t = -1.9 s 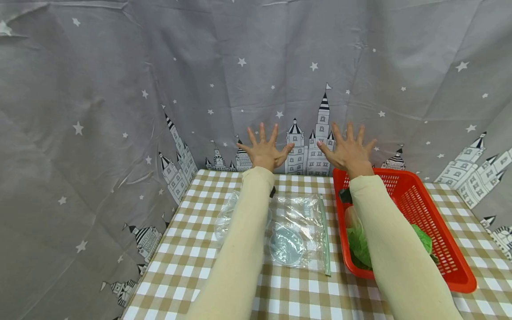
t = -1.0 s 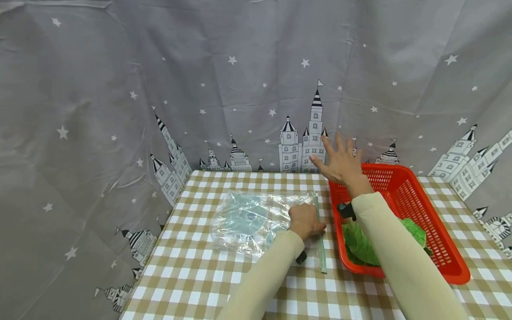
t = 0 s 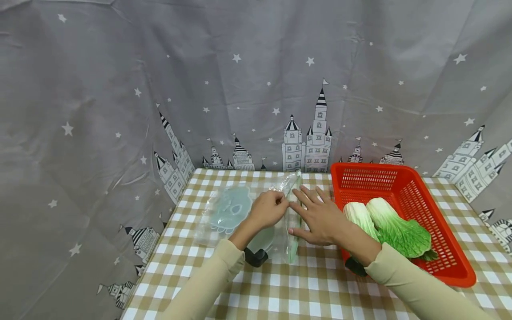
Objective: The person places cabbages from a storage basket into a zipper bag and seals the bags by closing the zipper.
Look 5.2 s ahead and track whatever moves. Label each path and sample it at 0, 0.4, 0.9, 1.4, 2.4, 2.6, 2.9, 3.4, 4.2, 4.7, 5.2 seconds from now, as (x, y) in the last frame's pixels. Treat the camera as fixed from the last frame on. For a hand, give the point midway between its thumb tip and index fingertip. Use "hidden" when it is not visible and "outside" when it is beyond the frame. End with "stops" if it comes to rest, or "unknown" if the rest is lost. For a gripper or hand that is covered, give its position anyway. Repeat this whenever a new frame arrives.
clear plastic zipper bag: (250, 218) (255, 222) (258, 221) (258, 218) (261, 220) (261, 220) (262, 220) (261, 219) (261, 216) (263, 219) (266, 215)
green and white napa cabbage: (363, 231) (363, 231) (363, 231) (363, 231) (363, 231) (363, 231) (365, 233) (373, 224) (353, 207) (318, 224) (300, 224)
left hand: (274, 206) (275, 205) (270, 202) (268, 194) (271, 202) (272, 202) (272, 203) (270, 200) (267, 196) (273, 200) (278, 203)
right hand: (280, 216) (279, 232) (282, 236) (282, 224) (338, 220) (340, 223) (345, 225) (357, 214) (345, 198) (303, 207) (293, 207)

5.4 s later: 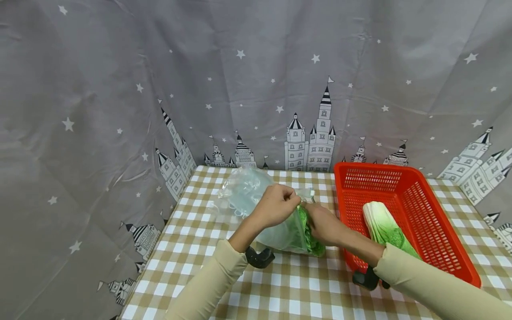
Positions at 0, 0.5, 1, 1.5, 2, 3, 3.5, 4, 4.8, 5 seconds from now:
clear plastic zipper bag: (268, 213) (268, 219) (273, 220) (288, 211) (299, 190) (298, 194) (311, 195) (311, 195) (307, 196) (306, 196)
green and white napa cabbage: (298, 228) (297, 231) (302, 232) (306, 220) (287, 200) (272, 203) (284, 203) (284, 204) (281, 202) (280, 202)
green and white napa cabbage: (388, 233) (388, 233) (388, 233) (388, 233) (388, 233) (388, 233) (387, 237) (389, 215) (393, 160) (385, 151)
left hand: (281, 203) (273, 197) (275, 193) (265, 178) (245, 155) (276, 150) (305, 151) (305, 152) (301, 151) (301, 152)
right hand: (294, 215) (309, 213) (311, 224) (320, 210) (327, 169) (348, 181) (366, 218) unknown

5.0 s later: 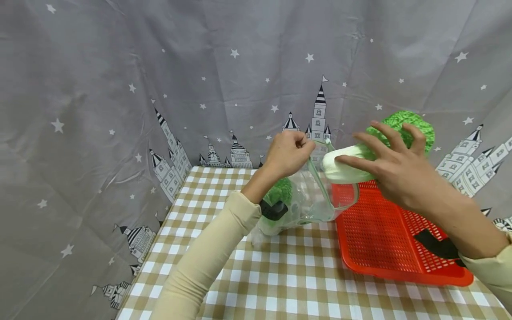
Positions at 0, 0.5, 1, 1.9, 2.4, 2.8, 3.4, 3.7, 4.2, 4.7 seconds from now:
clear plastic zipper bag: (302, 195) (301, 196) (296, 196) (309, 188) (309, 193) (308, 191) (306, 192) (306, 183) (308, 198) (309, 203)
green and white napa cabbage: (275, 202) (277, 202) (276, 202) (285, 200) (293, 202) (293, 202) (289, 203) (288, 207) (298, 220) (299, 224)
green and white napa cabbage: (379, 149) (337, 171) (324, 185) (312, 182) (307, 193) (308, 193) (307, 197) (298, 194) (306, 206) (304, 211)
left hand: (296, 151) (297, 150) (293, 149) (269, 141) (258, 158) (263, 159) (268, 137) (247, 136) (243, 160) (253, 158)
right hand: (350, 165) (330, 188) (327, 202) (352, 179) (344, 159) (307, 205) (337, 196) (361, 174) (358, 167) (293, 163)

